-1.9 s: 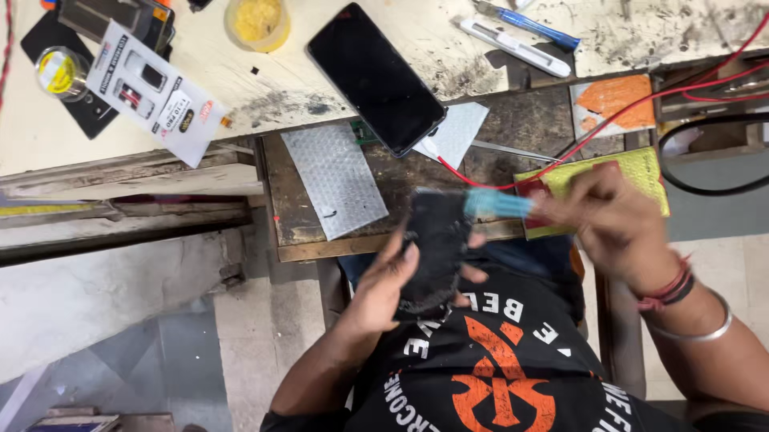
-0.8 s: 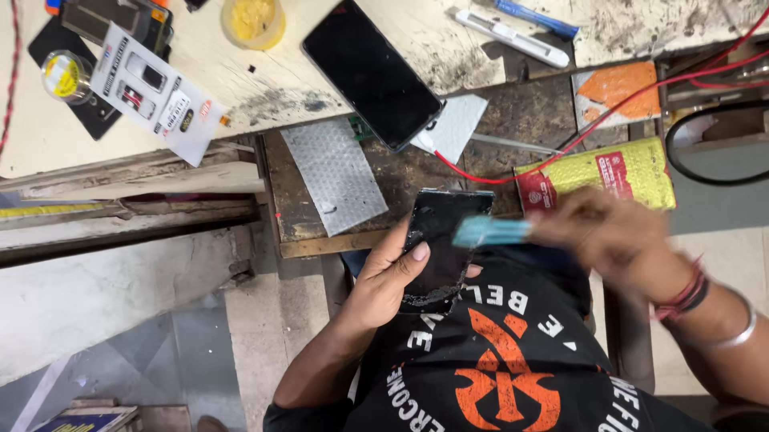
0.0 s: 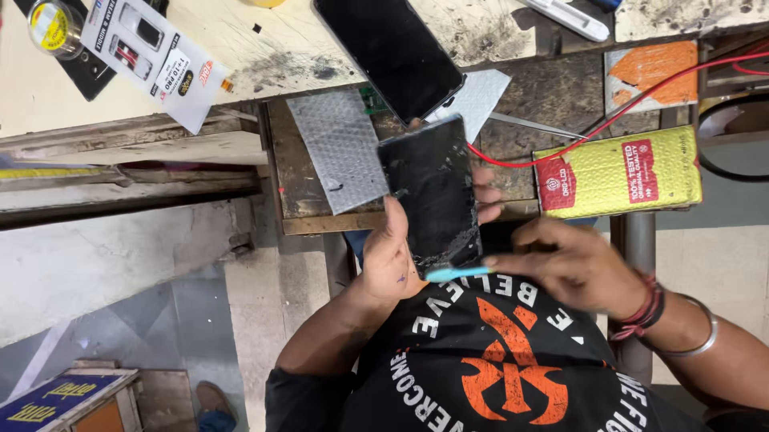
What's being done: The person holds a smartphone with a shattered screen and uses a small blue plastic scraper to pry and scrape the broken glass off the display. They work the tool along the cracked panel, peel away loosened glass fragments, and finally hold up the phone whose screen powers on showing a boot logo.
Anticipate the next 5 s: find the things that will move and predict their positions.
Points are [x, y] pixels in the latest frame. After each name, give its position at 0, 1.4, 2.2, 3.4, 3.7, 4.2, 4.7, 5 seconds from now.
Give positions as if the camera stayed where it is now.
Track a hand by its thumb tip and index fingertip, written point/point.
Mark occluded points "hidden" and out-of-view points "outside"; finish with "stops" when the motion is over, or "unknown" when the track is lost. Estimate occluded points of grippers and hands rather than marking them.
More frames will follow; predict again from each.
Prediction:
cracked phone display panel: [433, 194] [393, 91] [424, 97] [430, 42] [454, 61] [481, 96] [518, 120] [525, 112]
blue and green toothbrush: [493, 269] [508, 175] [481, 189] [504, 166] [504, 120] [531, 122] [584, 106] [561, 149]
left hand: [388, 197]/[461, 164] [329, 118]/[414, 45] [355, 121]/[434, 51] [338, 90]/[440, 8] [379, 115]/[446, 59] [444, 128]/[470, 90] [442, 122]/[519, 68] [461, 129]/[526, 68]
right hand: [534, 261]/[501, 256] [532, 183]/[508, 183] [513, 185]/[492, 168] [544, 169]/[501, 148] [534, 140]/[523, 115] [554, 128]/[539, 110] [596, 115]/[574, 92] [534, 182]/[551, 142]

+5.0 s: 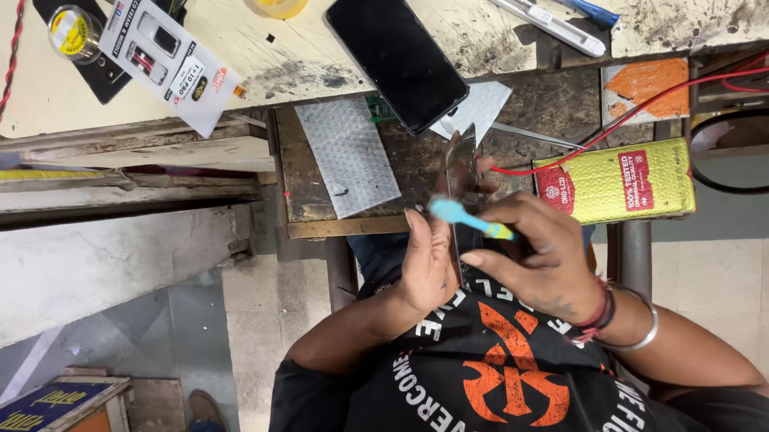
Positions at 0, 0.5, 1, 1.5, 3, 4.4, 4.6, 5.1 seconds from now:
cracked phone display panel: [460, 198] [441, 204] [430, 201] [441, 218] [443, 242] [429, 257] [426, 257] [419, 234]
blue and green toothbrush: [493, 229] [478, 281] [488, 259] [547, 234] [499, 235] [499, 247] [497, 262] [510, 236]
left hand: [402, 214]/[465, 156] [395, 230]/[424, 147] [465, 276]/[395, 166] [468, 289]/[413, 170] [386, 239]/[446, 190] [419, 285]/[433, 230] [423, 288]/[431, 235] [420, 280]/[428, 235]
right hand: [470, 257]/[484, 223] [454, 261]/[469, 231] [467, 248]/[465, 235] [486, 229]/[485, 228] [541, 258]/[497, 228] [531, 263]/[501, 237] [539, 274]/[506, 259] [523, 245]/[504, 217]

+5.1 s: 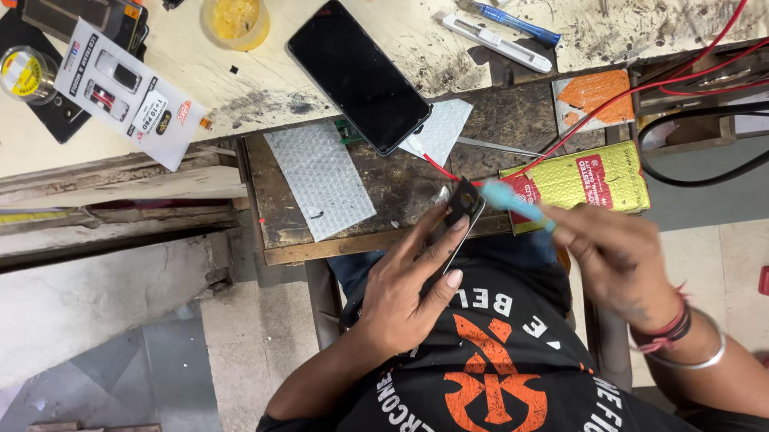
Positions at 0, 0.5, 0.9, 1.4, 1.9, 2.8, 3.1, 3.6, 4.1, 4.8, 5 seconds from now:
cracked phone display panel: [454, 226] [461, 206] [445, 199] [440, 210] [440, 219] [416, 176] [409, 170] [373, 173] [366, 170] [429, 207] [426, 207]
blue and green toothbrush: [543, 221] [532, 185] [554, 174] [500, 239] [532, 202] [515, 243] [498, 263] [501, 232] [482, 263] [473, 267] [487, 257]
left hand: [460, 274]/[465, 225] [467, 252]/[485, 211] [449, 247]/[466, 209] [400, 218]/[429, 170] [417, 223]/[431, 173] [382, 196]/[437, 146] [367, 195]/[427, 136] [344, 215]/[398, 146] [326, 219]/[395, 149] [356, 219]/[434, 175] [361, 218]/[434, 173]
right hand: [557, 229]/[536, 201] [521, 211]/[519, 204] [529, 185]/[524, 197] [515, 240]/[517, 223] [537, 216]/[539, 213] [520, 252]/[518, 244] [512, 259]/[510, 253] [502, 246]/[499, 240] [490, 258]/[488, 250] [498, 268]/[499, 259] [499, 252]/[501, 240]

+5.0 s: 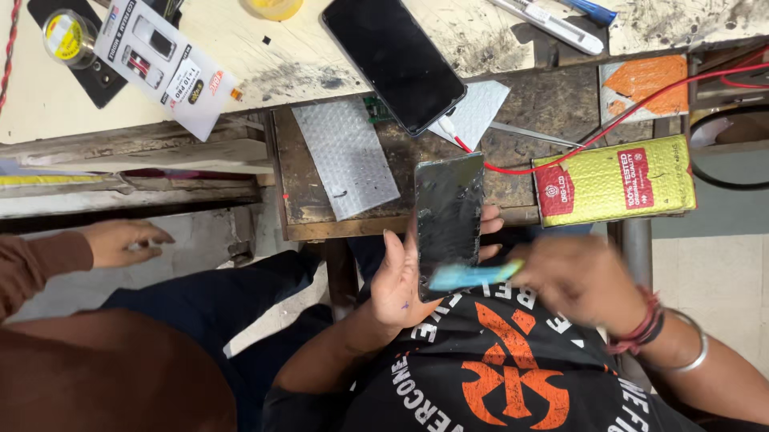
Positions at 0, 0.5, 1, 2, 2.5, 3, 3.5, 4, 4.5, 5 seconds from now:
cracked phone display panel: [448, 224] [379, 233] [377, 243] [383, 247] [384, 247] [387, 245] [381, 210] [385, 165] [363, 172] [363, 172]
blue and green toothbrush: [505, 272] [488, 177] [499, 177] stops
black smartphone: [393, 61] [393, 61] [393, 61] [393, 61] [393, 61] [393, 61] [393, 61] [393, 61] [415, 41] [416, 44]
red charging cable: [607, 127] [607, 127] [607, 127] [607, 127] [607, 127] [607, 127] [607, 127] [692, 117] [695, 102] [691, 100]
left hand: [384, 232]/[459, 189] [364, 245]/[381, 201] [364, 259]/[373, 211] [373, 264]/[384, 220] [373, 263]/[383, 220] [377, 262]/[388, 220] [374, 214]/[325, 166] [398, 165]/[365, 118] [442, 93]/[450, 99] [445, 104]/[454, 105]
right hand: [517, 269]/[521, 256] [505, 200]/[497, 171] [382, 102]/[437, 16] [392, 98]/[413, 9] [393, 100]/[413, 9] [384, 108]/[412, 4] [480, 135]/[509, 107] [479, 113]/[494, 104] [487, 117]/[497, 103] [504, 117]/[494, 130]

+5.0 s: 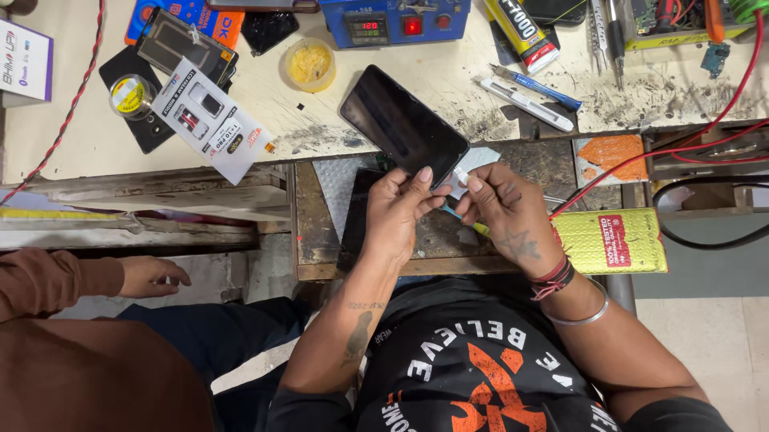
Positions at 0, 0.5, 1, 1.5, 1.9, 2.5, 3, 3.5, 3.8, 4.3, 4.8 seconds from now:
cracked phone display panel: [357, 218] [357, 218] [357, 218] [357, 218] [357, 218] [381, 220] [381, 235] [373, 243] [363, 243] [383, 244] [373, 269]
blue and green toothbrush: [477, 226] [477, 226] [477, 226] [477, 226] [477, 226] [479, 235] [489, 275] [464, 279] [463, 270] [451, 316] [461, 257]
black smartphone: [404, 125] [401, 125] [409, 130] [416, 132] [427, 127] [420, 142] stops
red charging cable: [603, 176] [600, 176] [606, 176] [613, 180] [581, 224] stops
left hand: [426, 170]/[434, 170] [427, 172]/[436, 169] [440, 180]/[447, 179] [443, 184]/[450, 182] [452, 166]/[455, 178] [399, 247]/[355, 205] [383, 252]/[379, 228] [330, 267]/[394, 231] [330, 270]/[388, 231] [350, 262]/[413, 238] [334, 267]/[398, 254]
right hand: [471, 182]/[465, 191] [469, 183]/[465, 192] [475, 187]/[471, 195] [477, 193]/[470, 196] [525, 222]/[540, 200] [498, 256]/[497, 239] [501, 286]/[491, 261] [490, 297]/[465, 279] [492, 297]/[457, 284] [492, 321]/[453, 315] [505, 273]/[465, 246]

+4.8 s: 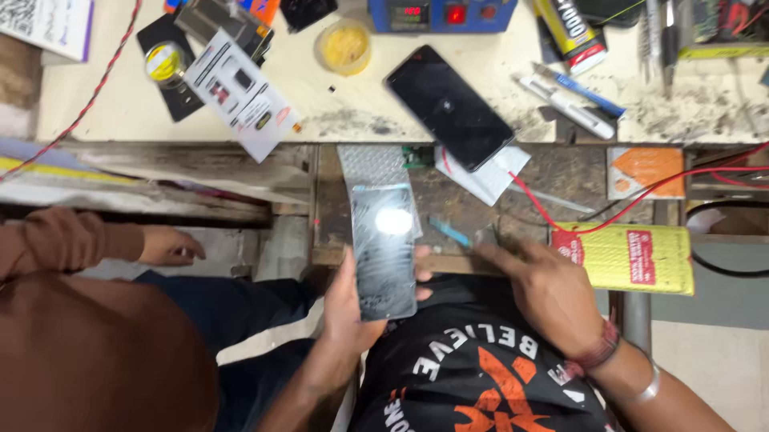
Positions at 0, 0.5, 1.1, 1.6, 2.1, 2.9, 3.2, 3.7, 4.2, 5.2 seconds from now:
cracked phone display panel: [384, 251] [436, 262] [476, 293] [483, 301] [488, 287] stops
blue and green toothbrush: [478, 246] [478, 219] stops
left hand: [345, 244]/[412, 238] [397, 256]/[460, 256] [464, 301]/[455, 265] [472, 284]/[469, 274] [473, 282]/[456, 271] [463, 285]/[456, 272] [460, 288]/[457, 270] [463, 290]/[454, 275] [458, 288]/[454, 274] [462, 283]/[458, 269]
right hand: [521, 269]/[482, 237] [504, 277]/[510, 243] [505, 277]/[497, 254] [508, 280]/[506, 259] [507, 278]/[509, 260] [507, 274]/[510, 256] [506, 274]/[509, 256] [503, 275]/[506, 257] [504, 273]/[507, 255] [507, 268]/[509, 250]

